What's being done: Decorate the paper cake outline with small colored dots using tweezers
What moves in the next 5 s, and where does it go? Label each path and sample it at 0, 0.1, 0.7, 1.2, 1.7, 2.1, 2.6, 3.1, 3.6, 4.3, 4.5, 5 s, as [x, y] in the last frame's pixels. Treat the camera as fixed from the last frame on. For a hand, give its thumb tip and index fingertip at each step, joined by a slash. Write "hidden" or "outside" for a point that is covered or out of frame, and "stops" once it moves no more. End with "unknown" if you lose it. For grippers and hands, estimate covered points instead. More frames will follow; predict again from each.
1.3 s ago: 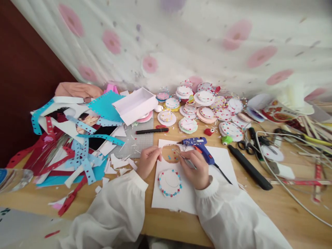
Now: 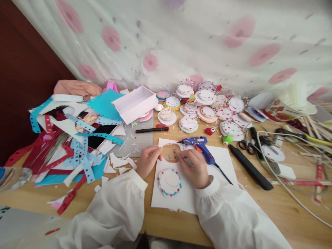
teal tweezers: [187, 161] [187, 161] [200, 157] [197, 158] [196, 166] [196, 166] [195, 167] [196, 166] [197, 164] [198, 163] [199, 163] [195, 160]
paper cake with blue and red dots: [170, 183] [170, 183] [170, 183] [170, 173] [168, 173] [167, 173] [166, 172] [166, 171] [167, 172] [168, 175] stops
left hand: [162, 148]/[159, 161] [162, 148]/[159, 161] [171, 166]/[168, 170] [170, 163]/[167, 167] [169, 160]/[165, 165] [169, 159]/[164, 165] [169, 159]/[163, 164] [170, 160]/[163, 164] [170, 158]/[164, 164] [170, 158]/[168, 169] [171, 158]/[171, 166] [170, 154]/[170, 160]
right hand: [181, 156]/[178, 157] [182, 156]/[179, 156] [189, 154]/[192, 154] [188, 157]/[191, 157] [187, 166]/[186, 167] [187, 167]/[186, 167] [187, 168]/[185, 169] [187, 168]/[187, 168] [188, 165]/[189, 163] [189, 164]/[191, 162] [190, 162]/[193, 161] [186, 160]/[189, 158]

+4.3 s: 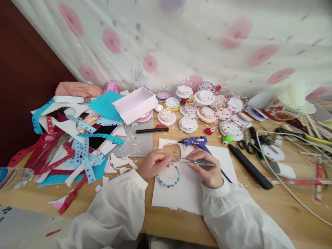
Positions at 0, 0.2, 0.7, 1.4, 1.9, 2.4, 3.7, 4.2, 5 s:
teal tweezers: [198, 163] [199, 162] [195, 160] [195, 160] [175, 175] [159, 169] [161, 172] [161, 172] [163, 169]
left hand: [171, 158]/[169, 168] [171, 158]/[171, 166] [170, 153]/[170, 159] [171, 156]/[171, 160] [167, 153]/[165, 164] [165, 153]/[163, 164] [170, 159]/[164, 169] [170, 159]/[163, 169] [168, 155]/[166, 166]
right hand: [189, 163]/[191, 161] [190, 162]/[192, 160] [186, 160]/[189, 158] [188, 159]/[191, 158] [172, 164]/[162, 162] [198, 155]/[209, 148] [196, 158]/[204, 152] [197, 158]/[204, 152] [204, 152]/[212, 148]

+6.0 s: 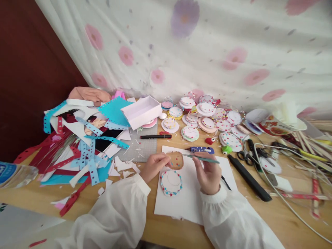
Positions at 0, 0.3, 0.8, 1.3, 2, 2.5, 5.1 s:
teal tweezers: [202, 158] [195, 162] [196, 161] [196, 162] [196, 161] [196, 162] [203, 160]
smartphone: [106, 140] hidden hidden hidden hidden hidden [119, 140]
left hand: [171, 158]/[172, 168] [175, 169]/[174, 173] [175, 170]/[173, 172] [176, 170]/[173, 172] [176, 169]/[174, 171] [177, 169]/[174, 171] [129, 143]/[115, 137]
right hand: [195, 159]/[196, 156] [192, 162]/[193, 162] [191, 162]/[192, 164] [191, 162]/[192, 163] [191, 162]/[192, 163] [191, 162]/[192, 163] [199, 161]/[198, 158]

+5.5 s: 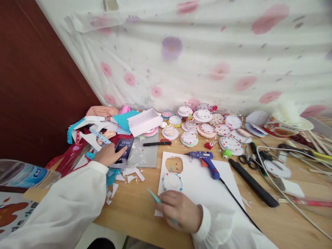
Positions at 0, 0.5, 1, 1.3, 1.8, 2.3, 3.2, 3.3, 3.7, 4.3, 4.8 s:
teal tweezers: [161, 205] [166, 180] [136, 154] [135, 154] [136, 152] [177, 165] [191, 171] stops
smartphone: [122, 153] [121, 155] [121, 156] [122, 156] [122, 156] [125, 159] [126, 159] stops
left hand: [126, 147]/[117, 152] [126, 167]/[112, 158] [124, 169]/[113, 161] [123, 171]/[114, 162] [122, 170]/[114, 162] [129, 174]/[116, 165] [126, 179]/[125, 163] [126, 179]/[126, 163] [126, 176]/[125, 161] [125, 155]/[127, 146] [126, 155]/[128, 148]
right hand: [164, 213]/[154, 211] [159, 190]/[152, 177] [121, 165]/[130, 148] [121, 167]/[130, 149] [121, 167]/[130, 149] [162, 177]/[162, 165] [184, 180]/[179, 175] stops

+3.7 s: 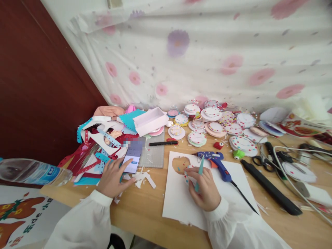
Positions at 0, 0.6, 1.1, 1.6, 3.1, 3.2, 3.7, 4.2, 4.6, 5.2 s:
smartphone: [132, 158] [132, 156] [132, 156] [133, 157] hidden [133, 156] [133, 156] [135, 151] stops
left hand: [133, 176]/[132, 160] [132, 155]/[133, 146] [133, 155]/[134, 148] [132, 157]/[134, 150] unknown

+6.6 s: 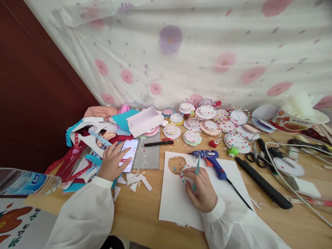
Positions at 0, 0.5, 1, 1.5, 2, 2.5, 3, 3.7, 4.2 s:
left hand: [129, 157]/[130, 149] [129, 165]/[131, 158] [131, 158]/[132, 156] [131, 159]/[133, 152] [127, 164]/[132, 158] [126, 162]/[132, 157] [125, 162]/[130, 154] [127, 153]/[128, 145] [126, 157]/[124, 146]

